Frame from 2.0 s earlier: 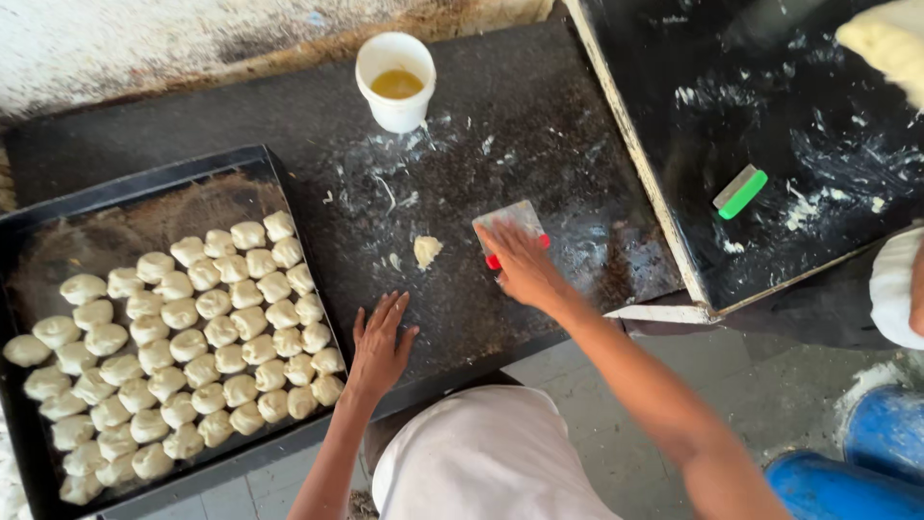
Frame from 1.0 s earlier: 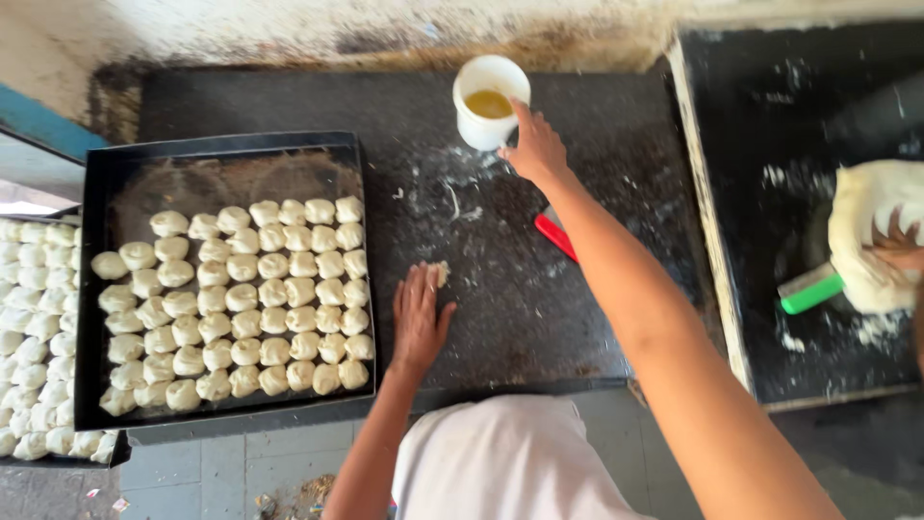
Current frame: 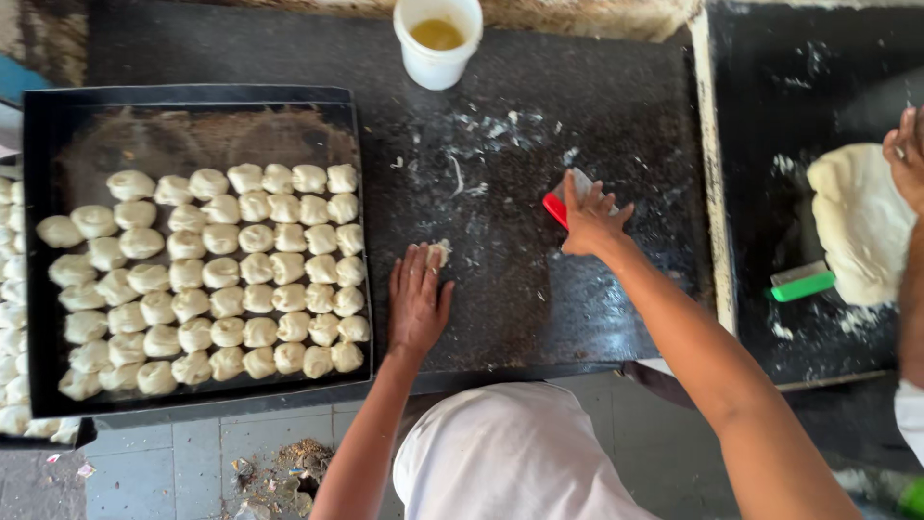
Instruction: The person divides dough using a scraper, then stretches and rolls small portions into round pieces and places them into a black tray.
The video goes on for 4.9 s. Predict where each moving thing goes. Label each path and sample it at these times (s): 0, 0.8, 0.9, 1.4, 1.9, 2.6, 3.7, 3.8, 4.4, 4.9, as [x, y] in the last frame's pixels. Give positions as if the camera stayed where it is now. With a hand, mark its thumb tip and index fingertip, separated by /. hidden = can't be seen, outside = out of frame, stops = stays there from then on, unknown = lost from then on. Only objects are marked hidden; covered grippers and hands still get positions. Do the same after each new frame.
red-handled dough scraper: [572, 199] [462, 158] [448, 228] [466, 87] [460, 309] [520, 201] [644, 299] [657, 283] [624, 228] [465, 229]
small dough piece: [439, 253] [435, 274] [434, 277] [428, 306] [428, 323] [431, 314] [426, 293] [425, 289] [434, 296] [433, 300]
left hand: [448, 281]/[436, 247] [450, 255]/[448, 232] [438, 269]/[432, 250] [434, 311]/[424, 291] [430, 324]/[424, 310] [427, 316]/[417, 294] [421, 294]/[420, 283] [420, 292]/[420, 279] [427, 295]/[428, 279] [433, 297]/[429, 278]
right hand: [562, 242]/[568, 168] [486, 163]/[490, 163] [469, 219]/[474, 216] [473, 107]/[481, 87] [483, 292]/[479, 289] [545, 211]/[548, 201] [633, 293]/[634, 285] [651, 279]/[656, 278] [618, 226]/[624, 226] [457, 224]/[467, 202]

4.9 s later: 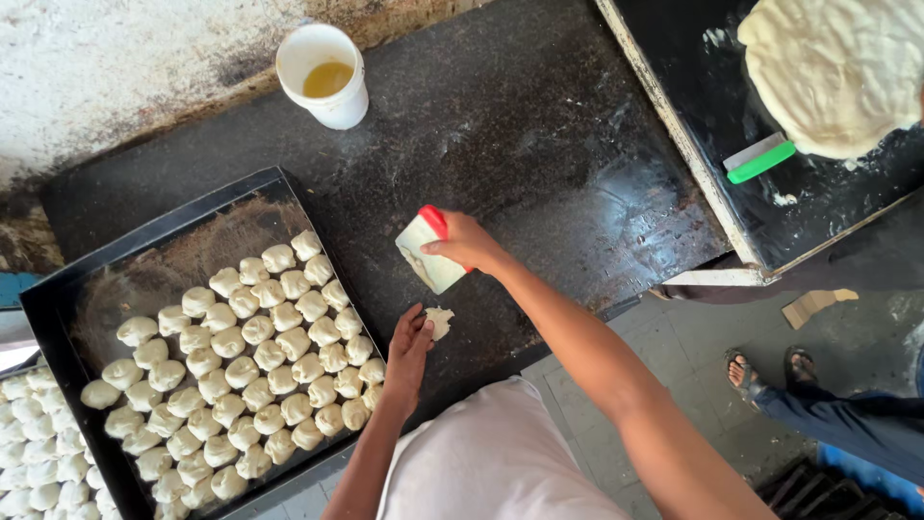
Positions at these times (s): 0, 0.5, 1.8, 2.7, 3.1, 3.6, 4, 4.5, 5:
red-handled dough scraper: [430, 248] [602, 110] [412, 236] [425, 222] stops
small dough piece: [437, 322] [437, 322] [443, 332] [424, 290] [440, 278] [434, 315] [432, 304] [414, 300] [413, 328]
left hand: [431, 321]/[423, 305] [428, 326]/[420, 311] [435, 335]/[419, 318] [410, 295]/[416, 283] [406, 288]/[430, 274] [433, 313]/[431, 293] [428, 312]/[422, 283] [411, 313]/[410, 296] [408, 340]/[406, 320]
right hand: [423, 245]/[426, 221] [592, 103]/[601, 95] [414, 236]/[410, 200] [459, 287]/[442, 270] [479, 279]/[462, 258] [454, 298]/[426, 299] [456, 312]/[440, 278] [536, 256]/[541, 223] [700, 232]/[717, 212]

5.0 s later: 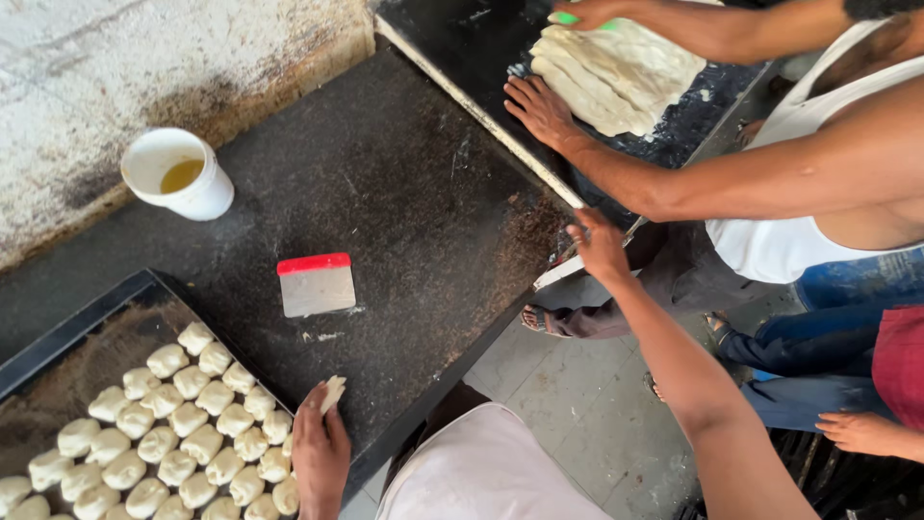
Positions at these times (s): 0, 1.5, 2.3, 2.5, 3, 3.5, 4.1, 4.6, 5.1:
small dough piece: [332, 393] [365, 380] [266, 393] [277, 388] [226, 393] [228, 404] [88, 478] outside hidden
left hand: [330, 406]/[323, 388] [365, 383]/[361, 364] [294, 404]/[289, 376] [301, 390]/[281, 385] [262, 388]/[245, 357] [239, 405]/[229, 374] [69, 500]/[74, 467] [141, 433]/[86, 428] [324, 404]/[306, 375]
right hand: [574, 226]/[582, 206] [415, 370]/[405, 356] [299, 374]/[280, 360] [291, 369]/[281, 363] [276, 396]/[266, 392] [292, 423]/[267, 408] [332, 331]/[331, 318] [434, 315]/[431, 302] [477, 168]/[469, 157]

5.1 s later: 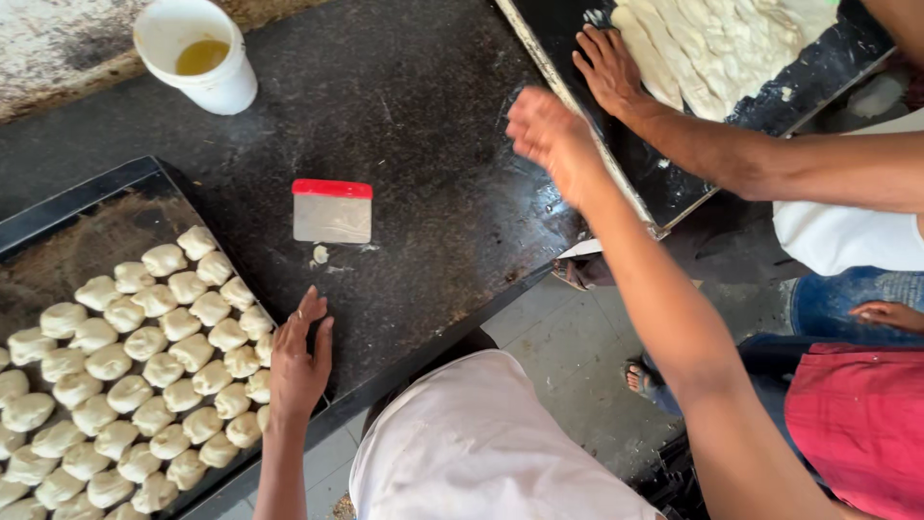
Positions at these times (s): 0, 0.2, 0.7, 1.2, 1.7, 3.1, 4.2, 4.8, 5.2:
red-handled dough scraper: [332, 211] [332, 211] [332, 211] [332, 211] [332, 211] [332, 211] [311, 212] [353, 215] [406, 190]
long dough strip: [667, 58] [667, 58] [667, 58] [678, 20] outside [427, 208] [422, 216] [438, 199] [424, 224]
left hand: [325, 321]/[312, 289] [348, 324]/[343, 298] [387, 308]/[378, 284] [409, 292]/[399, 270] [410, 284]/[399, 264] [381, 182]/[361, 161] [365, 293]/[352, 284] [356, 301]/[344, 295] [360, 305]/[351, 298]
right hand: [532, 110]/[524, 97] [618, 13]/outside [598, 68]/[594, 50] [576, 62]/[572, 47] outside [466, 190]/[455, 177] [307, 235]/[310, 157] [352, 229]/[356, 196] [412, 184]/[423, 161]

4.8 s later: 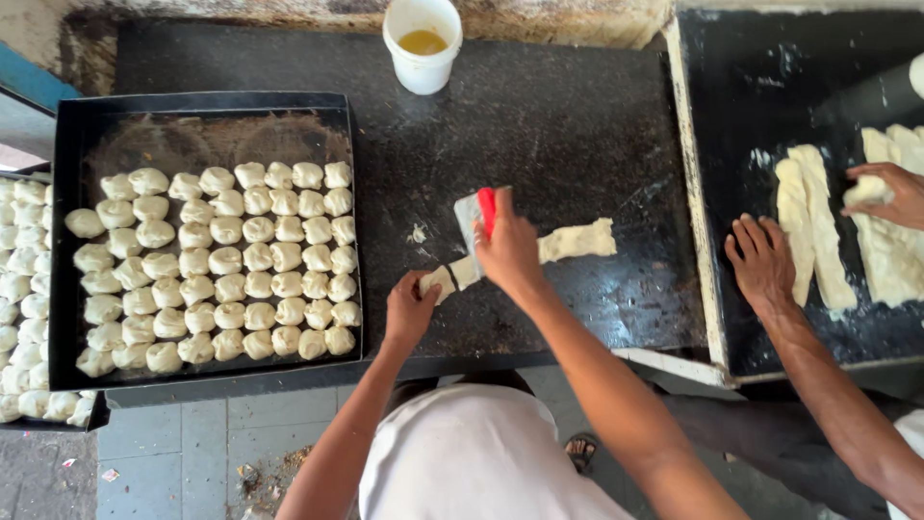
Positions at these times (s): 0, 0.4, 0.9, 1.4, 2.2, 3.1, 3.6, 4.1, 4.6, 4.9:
red-handled dough scraper: [475, 220] [526, 223] [590, 205] [568, 188] [539, 188] stops
long dough strip: [540, 246] [518, 260] [567, 253] stops
small dough piece: [437, 283] [438, 290] [425, 278] [496, 270] [524, 287] [347, 254] [310, 272] [196, 234] [95, 200] [95, 200]
small dough piece: hidden [470, 270] [470, 270] [470, 270] [470, 270] [426, 259] hidden hidden hidden hidden
small dough piece: hidden hidden [492, 262] [492, 262] [492, 262] [492, 262] [492, 262] [471, 265] [420, 269] [363, 257]
left hand: [437, 288]/[430, 278] [439, 292]/[434, 284] [425, 282]/[428, 271] [502, 275]/[493, 250] [535, 295]/[523, 279] [348, 253]/[343, 229] [319, 290]/[327, 245] [88, 197]/[74, 180] [405, 276]/[416, 249] [340, 250]/[355, 250]
right hand: [470, 229]/[488, 206] [534, 221]/[553, 207] [586, 213]/[607, 199] [581, 200]/[610, 170] [546, 282]/[536, 277] [426, 297]/[420, 268] [305, 275]/[298, 231] [431, 288]/[436, 274] [436, 255]/[444, 220] [434, 255]/[427, 240]

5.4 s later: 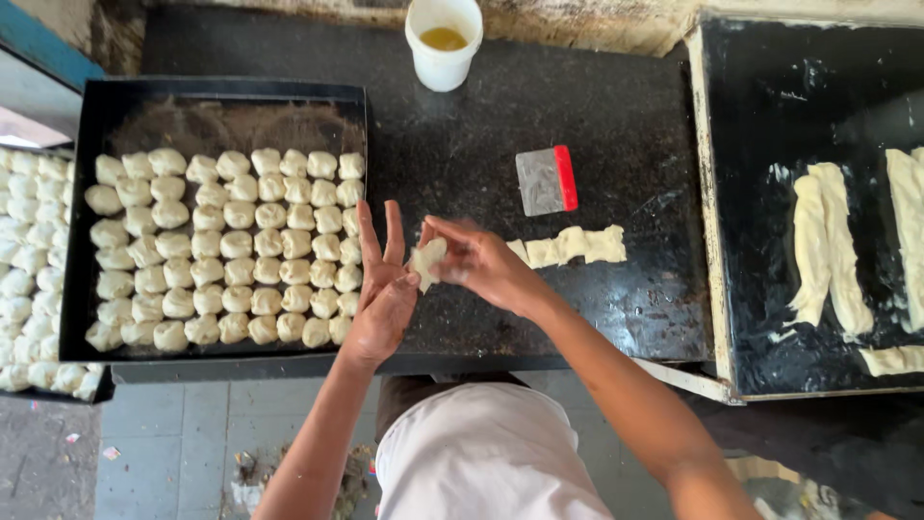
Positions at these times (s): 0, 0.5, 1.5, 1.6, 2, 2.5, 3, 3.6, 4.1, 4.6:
red-handled dough scraper: [546, 181] [546, 181] [546, 181] [546, 181] [546, 181] [546, 181] [546, 181] [546, 181] [546, 181] [523, 174]
long dough strip: [572, 246] [572, 246] [572, 246] [572, 246] [572, 246] [572, 246] [572, 246] [552, 257] [496, 259] [462, 269]
small dough piece: [427, 261] [457, 253] [377, 239] [329, 232] [320, 120] [341, 131] [361, 141] stops
small dough piece: [517, 253] [517, 253] [517, 253] [517, 253] [517, 253] [512, 246] [447, 234] [461, 230] stops
left hand: [415, 273]/[362, 204] [448, 254]/[463, 241] [379, 264]/[398, 222] [338, 229]/[349, 194] [278, 179]/[228, 134] [359, 131]/[350, 92] [444, 235]/[461, 222] [513, 276]/[500, 227] [473, 270]/[473, 259] [443, 290]/[433, 270]
right hand: [431, 263]/[425, 223] [476, 298]/[469, 269] [390, 228]/[376, 198] [354, 231]/[344, 200] [327, 116]/[318, 81] [495, 264]/[494, 243] [457, 274]/[460, 238] [560, 263]/[560, 240] [522, 242]/[530, 238] [510, 171]/[543, 144]

